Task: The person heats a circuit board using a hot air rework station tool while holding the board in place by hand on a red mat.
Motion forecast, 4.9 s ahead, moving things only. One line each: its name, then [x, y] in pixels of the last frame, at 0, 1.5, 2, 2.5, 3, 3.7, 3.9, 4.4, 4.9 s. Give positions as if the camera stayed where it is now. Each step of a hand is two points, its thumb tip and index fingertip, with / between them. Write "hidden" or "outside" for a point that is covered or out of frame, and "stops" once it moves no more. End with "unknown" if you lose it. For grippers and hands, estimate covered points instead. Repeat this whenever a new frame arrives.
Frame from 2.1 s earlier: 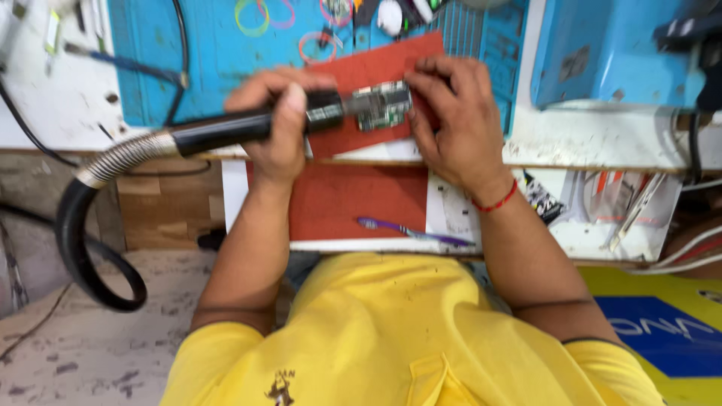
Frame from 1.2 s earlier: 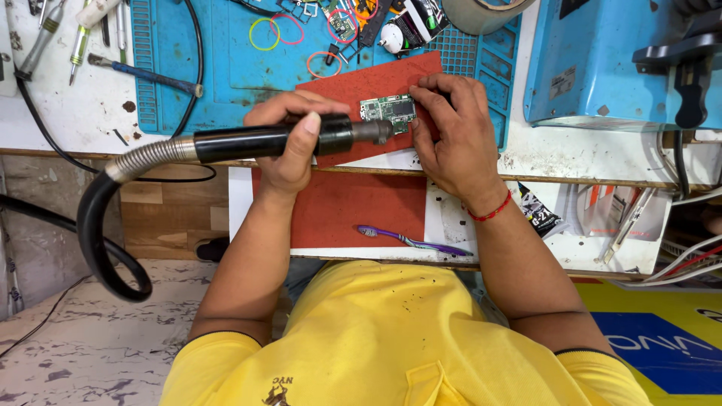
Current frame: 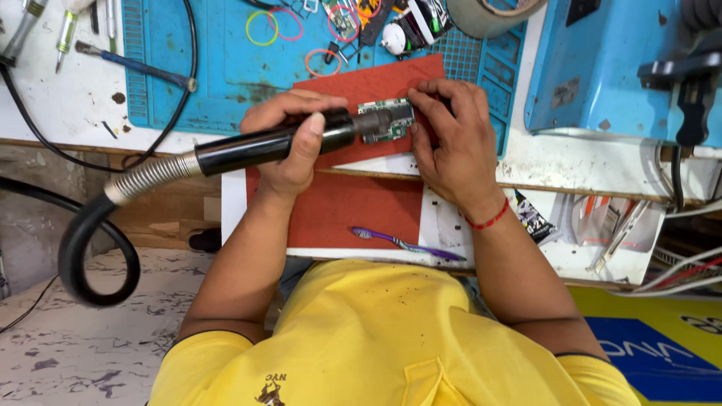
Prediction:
left hand: [319, 119]/[323, 108] [328, 129]/[329, 116] [328, 130]/[331, 116] [326, 124]/[323, 110] [313, 103]/[310, 90] [318, 122]/[322, 109] [326, 127]/[326, 116] [316, 122]/[318, 113] [305, 115]/[310, 108]

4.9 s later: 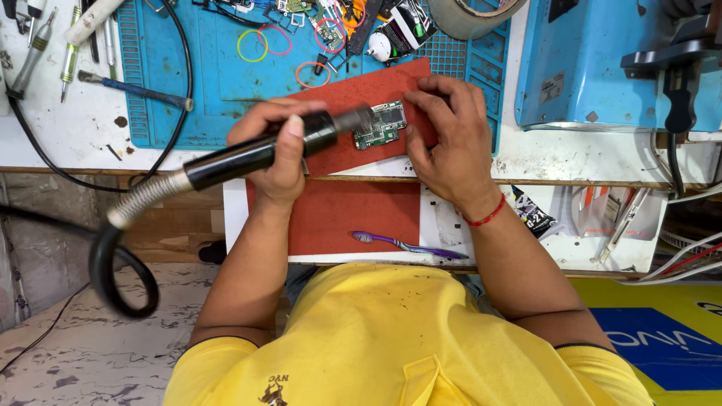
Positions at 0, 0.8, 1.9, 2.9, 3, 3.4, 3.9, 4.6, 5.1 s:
left hand: [296, 119]/[301, 112] [312, 135]/[317, 126] [300, 116]/[301, 109] [314, 132]/[318, 121] [305, 116]/[307, 105] [302, 113]/[303, 106] [309, 120]/[314, 114] [317, 133]/[320, 123] [312, 123]/[314, 111]
right hand: [411, 128]/[408, 91] [390, 143]/[403, 95] [416, 127]/[408, 95] [411, 124]/[405, 92] stops

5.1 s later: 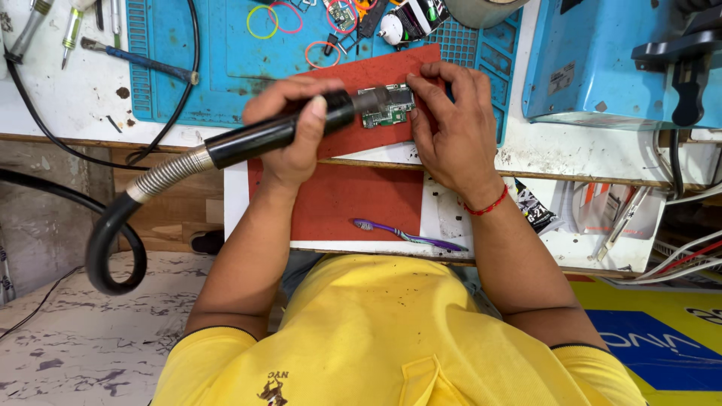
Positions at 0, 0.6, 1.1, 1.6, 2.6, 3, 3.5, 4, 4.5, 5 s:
black hot air gun with hose: [283, 131] [284, 132] [273, 122] [273, 124] [284, 130] [277, 125] [287, 133] [277, 135] [280, 129] [259, 125]
left hand: [321, 104]/[322, 93] [321, 106]/[325, 99] [303, 86]/[308, 80] [310, 96]/[311, 91] [326, 112]/[329, 103] [316, 101]/[318, 92] [328, 111]/[330, 103] [309, 109]/[316, 101] [319, 105]/[325, 102] [287, 93]/[301, 93]
right hand: [416, 110]/[410, 77] [417, 109]/[412, 78] [393, 126]/[408, 79] [402, 123]/[411, 77] [417, 110]/[411, 80] [416, 111]/[411, 81] [384, 134]/[406, 78] [384, 126]/[420, 72] [408, 146]/[409, 88] [385, 135]/[409, 90]

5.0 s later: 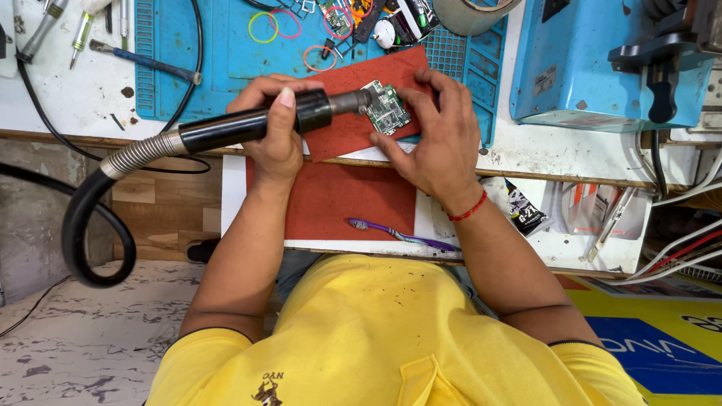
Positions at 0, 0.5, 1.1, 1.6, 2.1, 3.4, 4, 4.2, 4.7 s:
black hot air gun with hose: [259, 124] [264, 125] [279, 130] [258, 129] [257, 132] [257, 128] [258, 128] [256, 125] [261, 131]
left hand: [286, 93]/[300, 95] [293, 91]/[301, 93] [313, 105]/[319, 102] [293, 102]/[298, 101] [292, 109]/[298, 105] [292, 106]/[300, 104] [290, 98]/[295, 99] [283, 94]/[288, 95] [298, 108]/[303, 105]
right hand: [379, 136]/[402, 93] [398, 126]/[412, 90] [384, 136]/[396, 75] [388, 140]/[393, 87] [382, 137]/[392, 88] [387, 128]/[393, 87] [396, 114]/[396, 85] [398, 111]/[398, 82] [397, 113]/[394, 76]

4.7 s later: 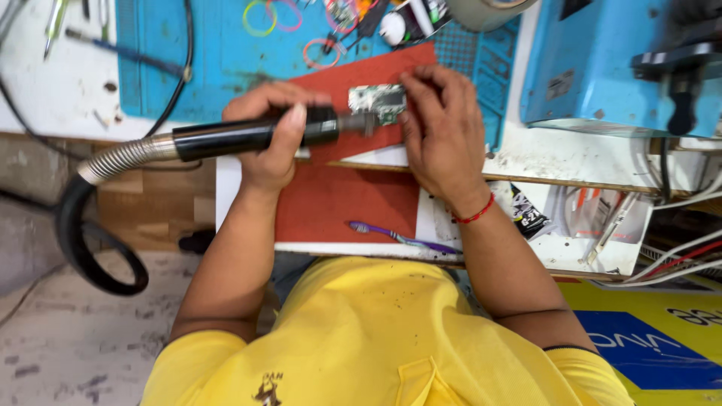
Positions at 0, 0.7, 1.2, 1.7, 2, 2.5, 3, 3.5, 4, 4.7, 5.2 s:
left hand: [301, 110]/[305, 106] [309, 122]/[311, 114] [278, 94]/[286, 94] [277, 94]/[283, 95] [304, 111]/[305, 105] [301, 104]/[303, 101] [298, 97]/[301, 93] [306, 112]/[307, 106] [307, 116]/[309, 107] [305, 104]/[306, 95] [302, 103]/[303, 94]

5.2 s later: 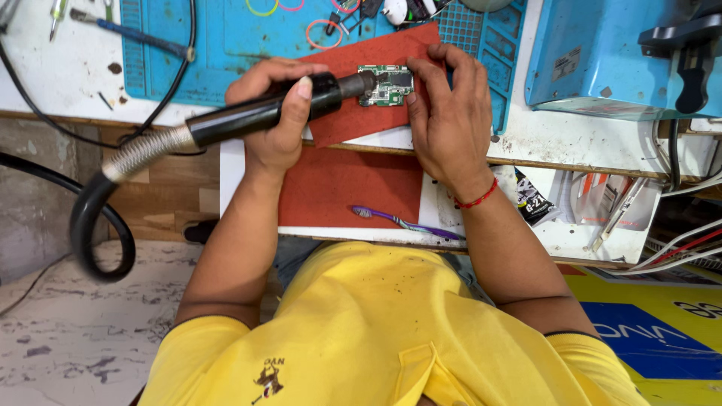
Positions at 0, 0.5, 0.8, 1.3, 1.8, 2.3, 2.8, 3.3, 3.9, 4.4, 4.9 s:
black hot air gun with hose: [269, 113] [262, 111] [260, 117] [260, 108] [272, 115] [269, 115] [272, 118] [269, 115] [261, 110] [298, 82] hidden
small green circuit board: [386, 86] [382, 91] [381, 92] [383, 94] [383, 91] [382, 94] [382, 92] [381, 93] [378, 96] [381, 106] [381, 105]
left hand: [304, 85]/[305, 76] [300, 87]/[304, 84] [299, 91]/[304, 88] [290, 72]/[298, 73] [312, 93]/[312, 89] [311, 91]/[314, 87] [314, 95]/[316, 90] [310, 93]/[313, 85] [297, 86]/[298, 82] [281, 59]/[289, 65] unknown
right hand: [413, 93]/[412, 62] [409, 101]/[407, 66] [409, 102]/[406, 68] [411, 101]/[408, 67] [411, 102]/[407, 69] [411, 103]/[408, 70] [411, 104]/[407, 70] [409, 104]/[407, 69] [407, 106]/[412, 79] [406, 127]/[409, 98] [414, 116]/[415, 93]

